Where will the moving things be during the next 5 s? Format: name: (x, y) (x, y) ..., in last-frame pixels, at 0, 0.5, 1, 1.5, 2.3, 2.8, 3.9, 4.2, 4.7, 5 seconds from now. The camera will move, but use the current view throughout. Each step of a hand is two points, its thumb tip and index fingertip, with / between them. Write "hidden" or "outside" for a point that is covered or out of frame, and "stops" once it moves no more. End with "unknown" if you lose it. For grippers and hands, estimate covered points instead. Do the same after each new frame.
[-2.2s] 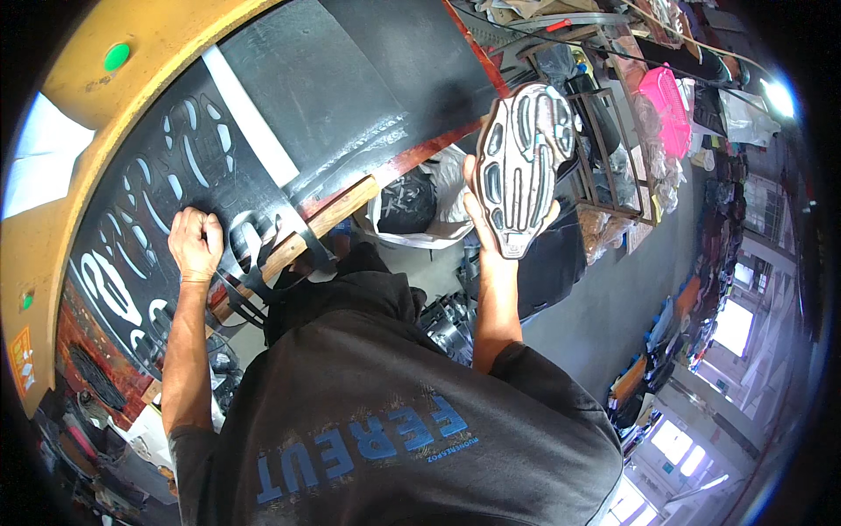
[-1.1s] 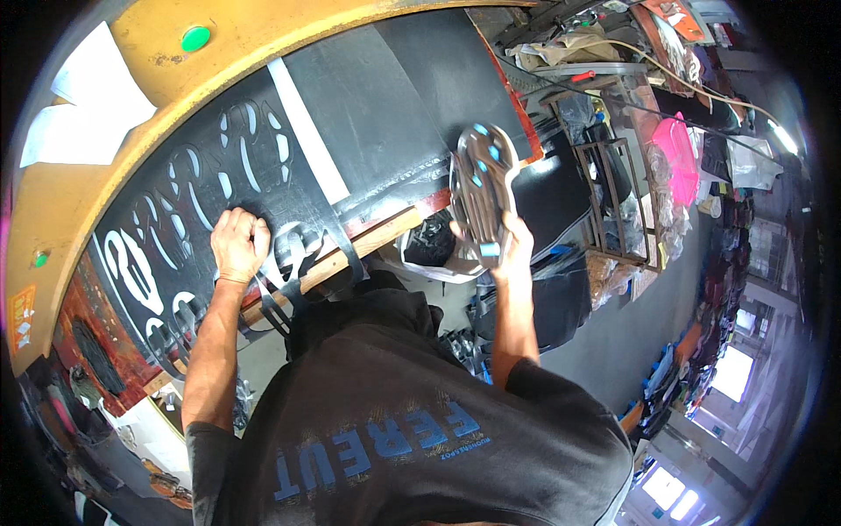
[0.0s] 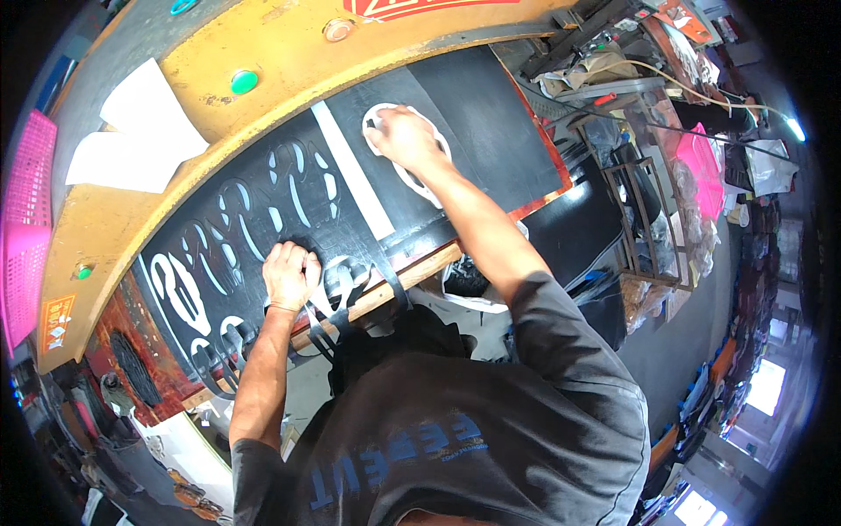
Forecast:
sole-shaped metal cutting die: (410, 155) (410, 155) (410, 155) (410, 155) (421, 151) (539, 247) (402, 145) (407, 155) stops
large black sheet with cutouts: (256, 241) (256, 241) (256, 241) (256, 241) (256, 241) (256, 241) (256, 241) (256, 241) (269, 265) (262, 274)
left hand: (311, 254)/(304, 260) (315, 254)/(307, 261) (314, 255)/(307, 262) (318, 255)/(310, 259) (309, 251)/(302, 260) (305, 249)/(297, 259) (317, 249)/(310, 255) (326, 259)/(316, 265) (352, 283)/(354, 282) (328, 273)/(341, 264)
right hand: (373, 129)/(379, 119) (390, 123)/(401, 123) (376, 118)/(386, 119) (435, 143)/(436, 148) (412, 170)/(413, 135) (572, 248)/(530, 216) (389, 186)/(399, 158) (363, 235)/(367, 203) (395, 248)/(391, 234) (353, 232)/(332, 212)

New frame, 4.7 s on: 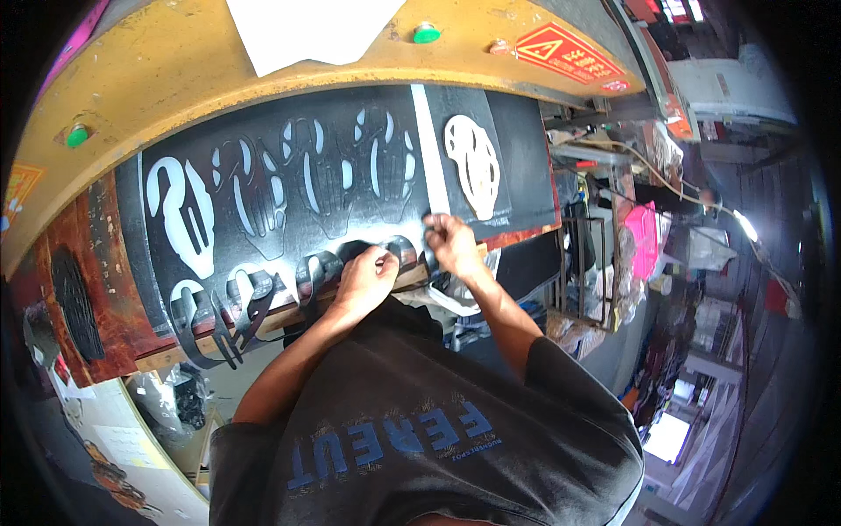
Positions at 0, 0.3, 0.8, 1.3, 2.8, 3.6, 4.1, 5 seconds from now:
large black sheet with cutouts: (297, 217) (294, 223) (287, 227) (290, 223) (298, 241) (293, 232) (296, 233) (287, 235)
black slotted cut piece: (385, 156) (385, 156) (384, 155) (440, 88) (405, 169) (361, 234) (377, 214) (418, 204)
left hand: (392, 257)/(386, 257) (379, 241)/(386, 236) (365, 226)/(384, 219) (373, 228)/(388, 223) (339, 174)/(338, 173) (385, 141)/(376, 128) (379, 145)/(367, 138) (358, 144)/(384, 158)
right hand: (430, 236)/(427, 223) (414, 210)/(401, 185) (398, 217)/(383, 200) (478, 75)/(468, 84) (415, 178)/(409, 168) (374, 322)/(370, 319) (384, 243)/(404, 201) (426, 133)/(412, 118)

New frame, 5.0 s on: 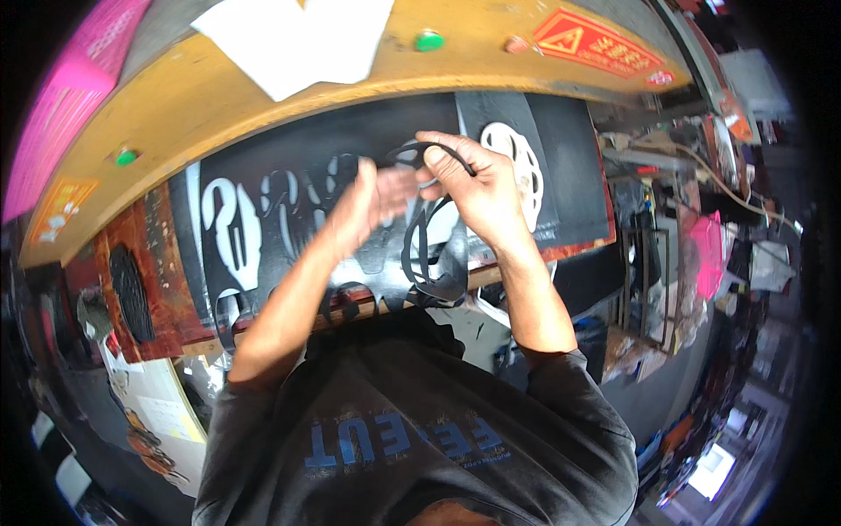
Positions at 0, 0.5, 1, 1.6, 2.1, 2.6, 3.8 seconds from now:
large black sheet with cutouts: (322, 243) (322, 243) (322, 243) (322, 243) (322, 243) (322, 243) (350, 247)
black slotted cut piece: (434, 221) (248, 207) (98, 276) (141, 283) (131, 291) stops
black slotted cut piece: (289, 213) (289, 213) (289, 213) (289, 213) (289, 213) (289, 213) (308, 135)
left hand: (377, 161)/(410, 173) (213, 291)/(219, 267) (81, 296)/(84, 280) (159, 335)/(129, 314) (115, 318)/(114, 317) (172, 329)/(168, 315) (309, 262)/(322, 265)
right hand: (426, 150)/(416, 134) (195, 170)/(208, 147) (204, 259)/(214, 243) (236, 266)/(244, 260) (239, 258)/(241, 257) (330, 244)/(332, 230) (333, 94)/(339, 105)

